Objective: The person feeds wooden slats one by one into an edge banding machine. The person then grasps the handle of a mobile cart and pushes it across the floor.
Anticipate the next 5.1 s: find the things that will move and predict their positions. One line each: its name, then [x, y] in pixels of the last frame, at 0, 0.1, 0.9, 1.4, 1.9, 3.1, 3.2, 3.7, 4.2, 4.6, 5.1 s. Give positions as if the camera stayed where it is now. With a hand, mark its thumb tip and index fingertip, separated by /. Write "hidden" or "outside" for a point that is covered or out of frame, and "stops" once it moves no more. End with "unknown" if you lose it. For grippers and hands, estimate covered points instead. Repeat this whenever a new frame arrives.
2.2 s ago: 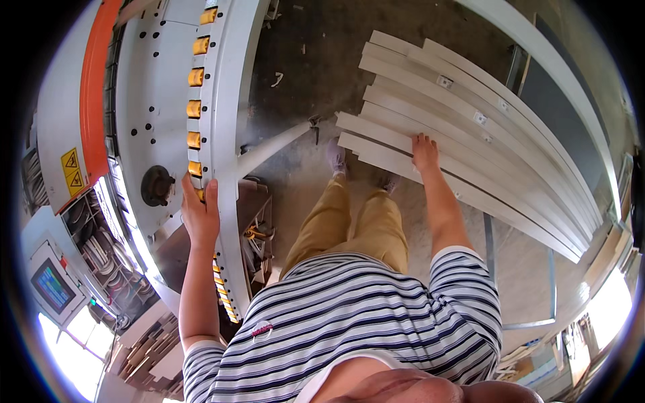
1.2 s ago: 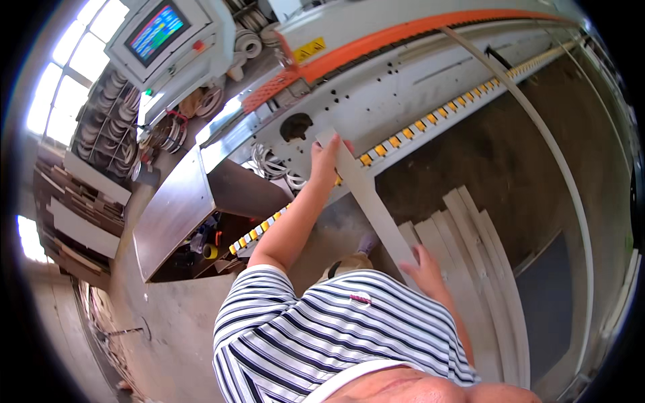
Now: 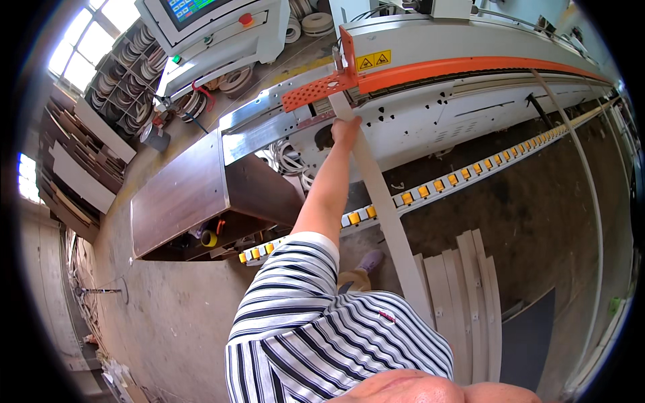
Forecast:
long pale wooden slat: [395, 238] [395, 238] [397, 226] [429, 221] [483, 239] [580, 155] stops
long pale wooden slat: hidden hidden hidden hidden hidden [451, 280] [427, 285] [406, 261] [399, 238] [401, 232] [405, 227]
left hand: [358, 121]/[344, 122] [360, 120]/[345, 121] [362, 116]/[344, 117] [384, 106]/[365, 107] [411, 85]/[406, 91] [407, 199]/[411, 196] [387, 162]/[385, 164] [364, 122]/[341, 127] [359, 115]/[348, 119] [358, 112]/[348, 116] [363, 111]/[352, 114]
right hand: [433, 345]/[434, 341] [433, 344]/[435, 341] [438, 341]/[440, 341] [459, 325]/[461, 331] [495, 290]/[498, 297] [421, 290]/[437, 277] [417, 304]/[424, 299] [428, 343]/[433, 344] [428, 335]/[433, 338] [429, 335]/[434, 339] [437, 335]/[437, 341]

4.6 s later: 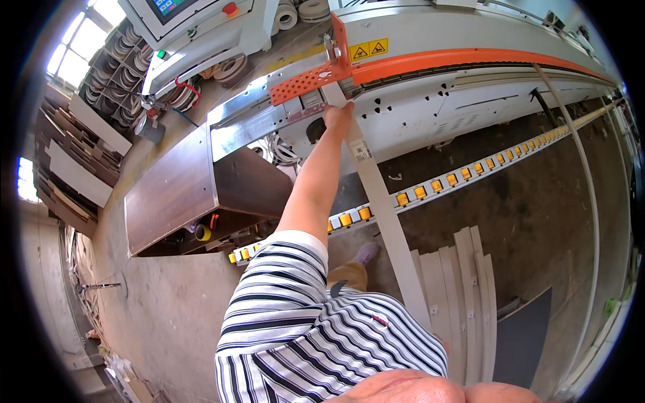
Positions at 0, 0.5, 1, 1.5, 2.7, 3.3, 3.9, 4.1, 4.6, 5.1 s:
long pale wooden slat: [394, 236] [402, 220] [430, 211] [508, 233] [594, 182] stops
long pale wooden slat: hidden hidden hidden hidden [480, 357] [400, 292] [391, 254] [392, 246] [394, 238] [406, 231]
left hand: [351, 104]/[341, 108] [356, 103]/[345, 106] [376, 95]/[362, 98] [405, 73]/[400, 76] [401, 205]/[401, 198] [357, 121]/[352, 128] [351, 112]/[335, 115] [352, 109]/[343, 112] [353, 107]/[337, 107] [363, 103]/[350, 107]
right hand: [422, 337]/[427, 340] [430, 336]/[430, 342] [451, 327]/[449, 337] [493, 293]/[494, 298] [416, 291]/[434, 282] [418, 359]/[416, 361] [422, 343]/[425, 351] [423, 340]/[424, 349] [429, 338]/[427, 342] [438, 334]/[436, 343]

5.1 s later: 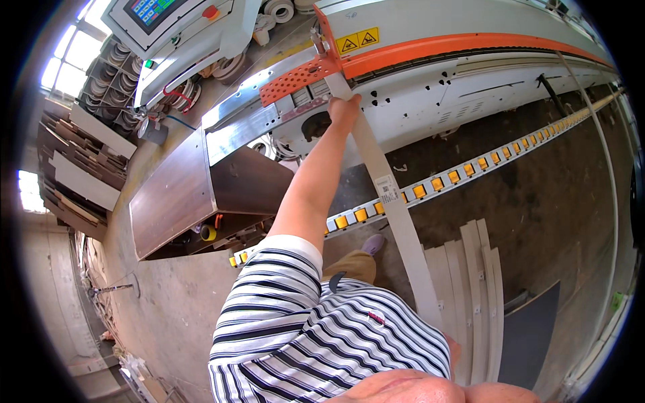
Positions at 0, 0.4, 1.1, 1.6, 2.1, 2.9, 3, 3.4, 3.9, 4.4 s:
long pale wooden slat: [405, 232] [449, 244] [598, 241] stops
long pale wooden slat: hidden hidden hidden [472, 321] [543, 352] [400, 322] [395, 323] [378, 295] [374, 264] [381, 245]
left hand: [359, 97]/[346, 101] [396, 93]/[387, 92] [408, 201]/[406, 176] [403, 194]/[397, 175] [404, 232]/[410, 206] [361, 129]/[357, 136] [361, 123]/[346, 129] [354, 111]/[330, 116] [349, 103]/[333, 105] [350, 101]/[331, 104]
right hand: [440, 334]/[439, 342] [472, 327]/[468, 338] [417, 295]/[423, 290] [409, 253]/[416, 243] [423, 269]/[441, 251] [425, 355]/[428, 356] [425, 351]/[428, 351] [421, 342]/[429, 344] [425, 338]/[431, 340] [427, 337]/[432, 342]

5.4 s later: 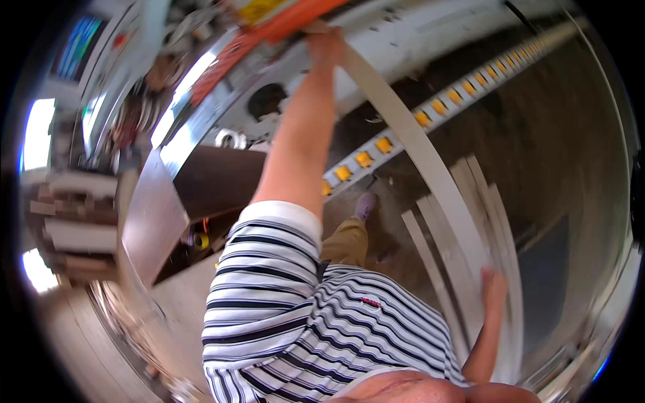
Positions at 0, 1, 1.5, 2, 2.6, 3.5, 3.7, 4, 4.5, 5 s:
long pale wooden slat: [443, 186] [603, 89] stops
long pale wooden slat: [438, 277] [452, 293] [452, 288] [386, 267] [367, 232] [367, 206] [376, 199] [400, 189] [481, 202] [606, 136]
left hand: [327, 32]/[314, 32] [367, 140]/[351, 119] [382, 182]/[371, 157] [277, 86]/[269, 90] [283, 76]/[264, 87] [279, 66]/[270, 74] [283, 60]/[274, 69] [302, 46]/[290, 55] [325, 9]/[323, 19] [371, 156]/[358, 125]
right hand: [482, 265]/[486, 270] [412, 252]/[421, 243] [405, 252]/[422, 225] [431, 311]/[437, 311] [427, 296]/[440, 302] [433, 285]/[441, 294] [440, 281]/[447, 289] [458, 273]/[459, 281] [493, 224]/[497, 229] [414, 221]/[417, 203]

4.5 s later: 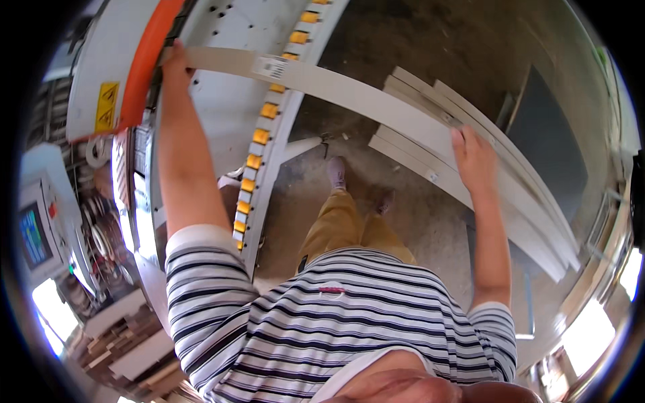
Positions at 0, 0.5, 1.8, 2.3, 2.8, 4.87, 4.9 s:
long pale wooden slat: [469, 196] [469, 196] [398, 189] [341, 187] [311, 189] [351, 148] [370, 132]
left hand: [170, 48]/[177, 55] [276, 145]/[246, 127] [267, 159]/[287, 157] [177, 131]/[173, 151] [171, 128]/[169, 141] [181, 61]/[181, 65] [177, 57]/[182, 61]
right hand: [447, 134]/[457, 136] [383, 166]/[376, 147] [368, 206]/[364, 163] [436, 240]/[443, 231] [414, 235]/[424, 228] [450, 158]/[455, 152] [450, 151]/[456, 146]

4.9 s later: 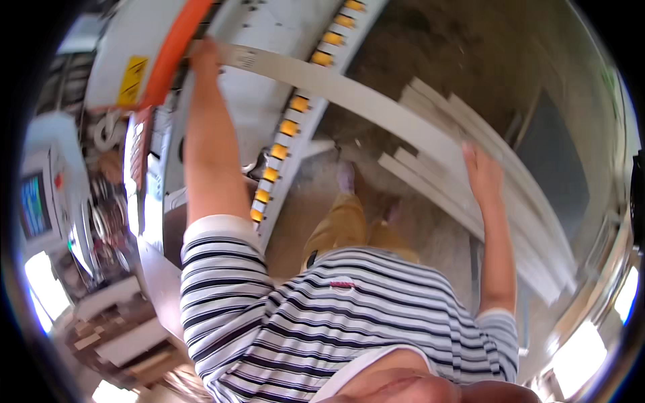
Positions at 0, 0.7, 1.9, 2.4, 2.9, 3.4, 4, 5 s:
long pale wooden slat: [464, 217] [463, 225] [376, 217] [349, 203] [328, 188] [322, 181] [335, 171] [352, 148]
left hand: [220, 39]/[223, 44] [297, 134]/[270, 120] [220, 132]/[229, 132] [200, 110]/[192, 131] [200, 104]/[200, 116] [197, 103]/[193, 116] [201, 93]/[200, 104] [213, 62]/[209, 76]
right hand: [467, 166]/[472, 163] [404, 187]/[409, 172] [433, 247]/[436, 240] [439, 251]/[451, 247] [416, 243]/[435, 239] [422, 236]/[437, 234] [436, 224]/[446, 228] [453, 206]/[460, 214]

